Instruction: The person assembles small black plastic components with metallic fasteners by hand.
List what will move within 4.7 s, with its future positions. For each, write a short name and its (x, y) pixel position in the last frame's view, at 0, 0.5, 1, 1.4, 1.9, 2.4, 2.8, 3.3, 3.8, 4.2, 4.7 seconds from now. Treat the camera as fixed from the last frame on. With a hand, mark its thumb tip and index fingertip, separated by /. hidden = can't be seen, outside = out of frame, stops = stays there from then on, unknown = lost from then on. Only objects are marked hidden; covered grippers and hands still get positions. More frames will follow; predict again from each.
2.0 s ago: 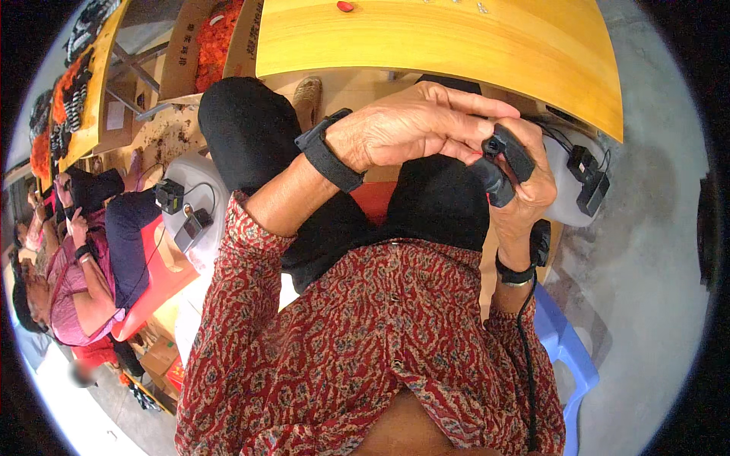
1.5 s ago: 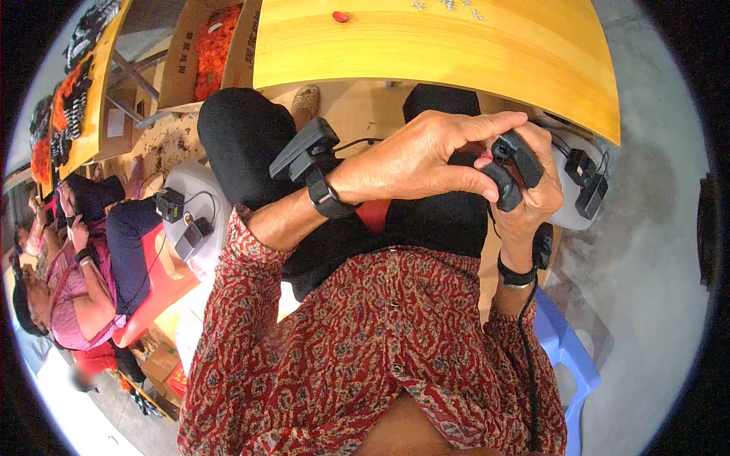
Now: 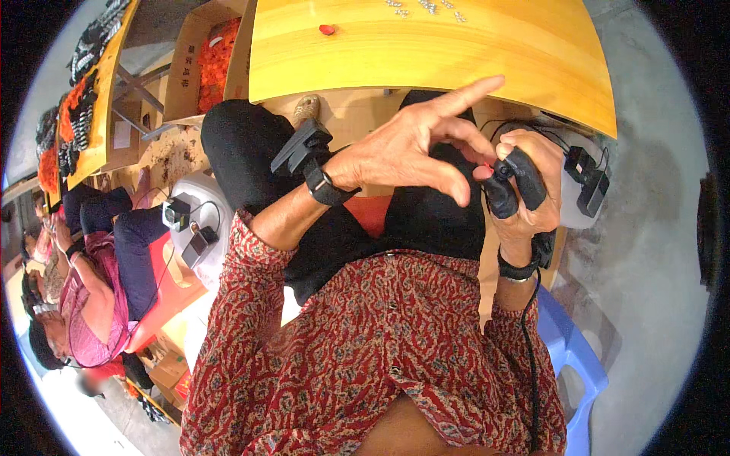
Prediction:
round black plastic cord-lock shell: (502, 170) (539, 150) hidden hidden hidden hidden hidden hidden hidden hidden hidden
round black plastic cord-lock shell: hidden hidden hidden hidden hidden hidden hidden outside (409, 3) (396, 9) hidden
left hand: (470, 209)/(500, 89) (434, 69)/(457, 50) (451, 112)/(477, 98) (467, 122)/(491, 108) (497, 109)/(512, 98) (471, 66)/(486, 57) (456, 54)/(471, 49) (415, 15)/(430, 7) (407, 6)/(411, 2) (412, 16)/(418, 7) (416, 10)/(432, 16)
right hand: (477, 169)/(503, 148) (527, 149)/(542, 134) (636, 174)/(647, 172) (637, 140)/(653, 130) outside outside outside outside (420, 13)/outside (424, 14)/outside outside

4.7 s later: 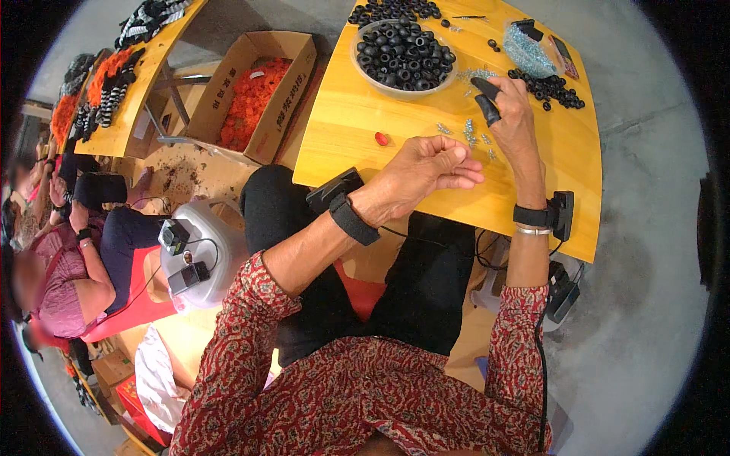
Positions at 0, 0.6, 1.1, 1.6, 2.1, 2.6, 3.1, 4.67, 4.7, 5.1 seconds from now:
round black plastic cord-lock shell: hidden hidden (460, 153) (458, 135) (454, 129) (468, 151) (482, 186) (474, 202) (475, 201) (472, 190)
small metal spring: hidden hidden (481, 103) (477, 117) (477, 120) (497, 164) (497, 196) (476, 205) (476, 202) (473, 190)
left hand: (462, 148)/(472, 153) (466, 169)/(474, 165) (454, 154)/(467, 145) (449, 134)/(461, 135) (443, 129)/(460, 126) (456, 147)/(477, 150) (469, 189)/(482, 174) (467, 206)/(480, 196) (464, 202)/(477, 194) (464, 190)/(480, 178)
right hand: (487, 100)/(486, 90) (485, 107)/(483, 97) (487, 111)/(485, 99) (480, 124)/(478, 112) (482, 127)/(481, 117) (498, 175)/(509, 163) (496, 206)/(512, 199) (488, 211)/(498, 198) (489, 206)/(496, 193) (557, 133)/(556, 134)

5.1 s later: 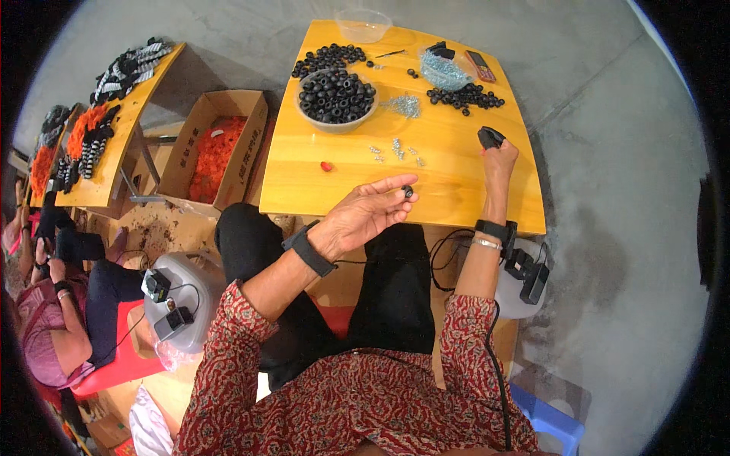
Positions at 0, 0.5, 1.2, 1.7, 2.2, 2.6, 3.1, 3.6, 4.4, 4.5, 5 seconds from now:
round black plastic cord-lock shell: (407, 192) (408, 192) (411, 192) (408, 186) (407, 184) (410, 186) (415, 196) (414, 203) (414, 205) (413, 201) (415, 198)
black plastic plunger with loop: hidden hidden hidden hidden (484, 133) (435, 175) (431, 189) (423, 198) (425, 207) stops
left hand: (399, 192)/(413, 182) (400, 191)/(415, 184) (403, 193)/(418, 186) (400, 188)/(415, 179) (399, 185)/(413, 178) (404, 186)/(418, 177) (409, 195)/(423, 187) (410, 196)/(420, 198) (410, 200)/(423, 199) (407, 196)/(420, 193) (405, 193)/(414, 193)
right hand: (483, 134)/(483, 135) (475, 118)/(482, 122) (480, 113)/(482, 113) (481, 129)/(482, 126) (494, 135)/(486, 126) (449, 180)/(440, 167) (435, 196)/(438, 184) (423, 207)/(431, 189) (431, 214)/(437, 203) (430, 217)/(438, 206) (424, 214)/(433, 201)

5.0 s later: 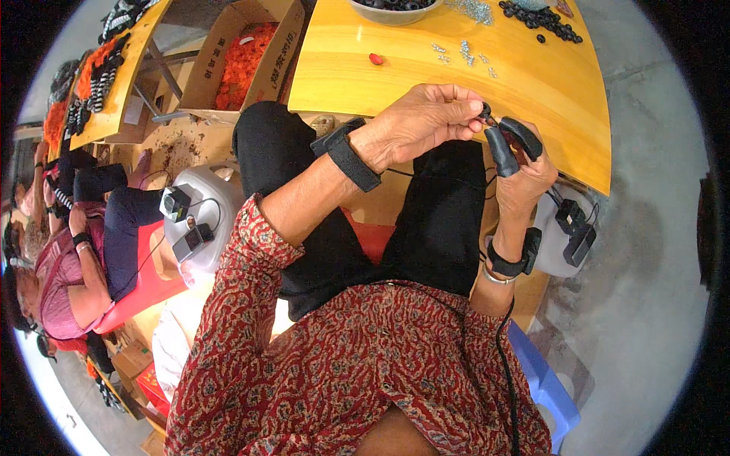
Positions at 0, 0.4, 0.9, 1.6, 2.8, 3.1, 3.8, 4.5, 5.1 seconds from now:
round black plastic cord-lock shell: (485, 111) (488, 112) (487, 112) (488, 110) (489, 114) (485, 114) (493, 130) stops
black plastic plunger with loop: (490, 121) (492, 121) (493, 122) (492, 121) (491, 125) (486, 126) (494, 140) stops
left hand: (474, 103)/(483, 105) (478, 106)/(488, 107) (481, 109)/(489, 104) (481, 112)/(490, 105) (488, 121)/(494, 109) (483, 120)/(489, 110) (494, 134)/(503, 124) (494, 128)/(503, 119) (490, 128)/(499, 120)
right hand: (491, 133)/(505, 120) (495, 133)/(508, 121) (493, 134)/(507, 122) (496, 131)/(510, 121) (491, 137)/(505, 128) (486, 136)/(499, 128) (483, 144)/(506, 123) (497, 141)/(506, 132) (491, 140)/(501, 135)

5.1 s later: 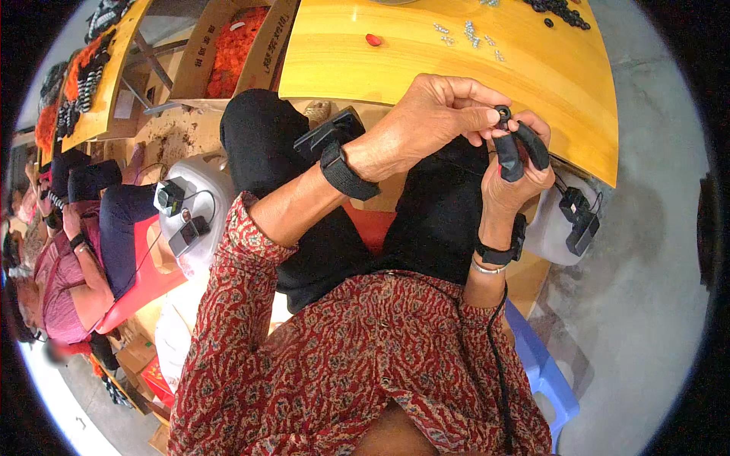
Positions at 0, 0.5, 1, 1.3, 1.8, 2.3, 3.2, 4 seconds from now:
round black plastic cord-lock shell: (502, 114) (498, 115) (497, 128) (499, 135) (497, 131) (496, 132) (511, 147) (516, 155)
black plastic plunger with loop: (503, 125) (500, 126) (495, 139) hidden hidden hidden hidden hidden
left hand: (498, 116)/(507, 106) (500, 122)/(503, 110) (496, 132)/(507, 125) (496, 143)/(509, 135) (496, 137)/(502, 127) (491, 139)/(493, 103) (496, 192)/(525, 125) (505, 193)/(531, 137)
right hand: (497, 128)/(509, 122) (490, 130)/(505, 123) (478, 146)/(513, 103) (480, 147)/(508, 111) (482, 141)/(503, 111) (475, 146)/(486, 117) (491, 158)/(506, 139) (495, 162)/(509, 145)

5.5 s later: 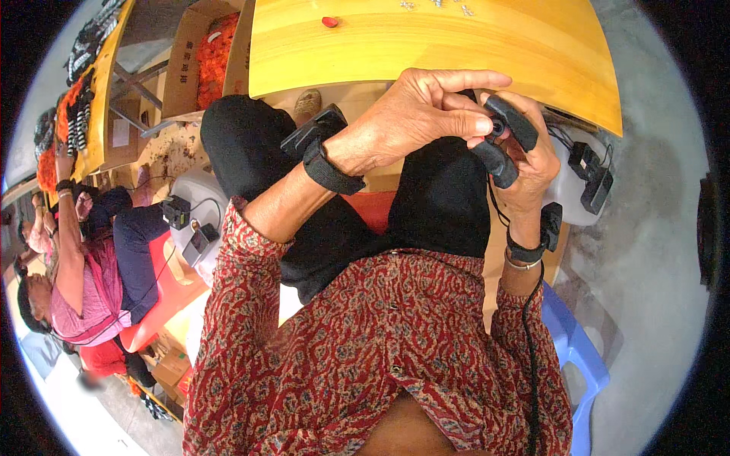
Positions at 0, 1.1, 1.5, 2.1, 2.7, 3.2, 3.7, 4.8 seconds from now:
round black plastic cord-lock shell: (497, 127) (506, 140) (505, 143) (503, 135) (504, 138) (501, 142) (500, 138) (463, 73)
left hand: (490, 129)/(504, 86) (488, 180)/(521, 114) (490, 183)/(519, 120) (487, 173)/(513, 111) (486, 182)/(517, 112) (489, 184)/(515, 116) (487, 181)/(509, 113) (457, 70)/(470, 59)
right hand: (469, 133)/(487, 99) (483, 143)/(496, 126) (484, 143)/(500, 126) (478, 141)/(494, 121) (480, 145)/(496, 124) (474, 154)/(491, 125) (472, 148)/(491, 124) (460, 91)/(480, 63)

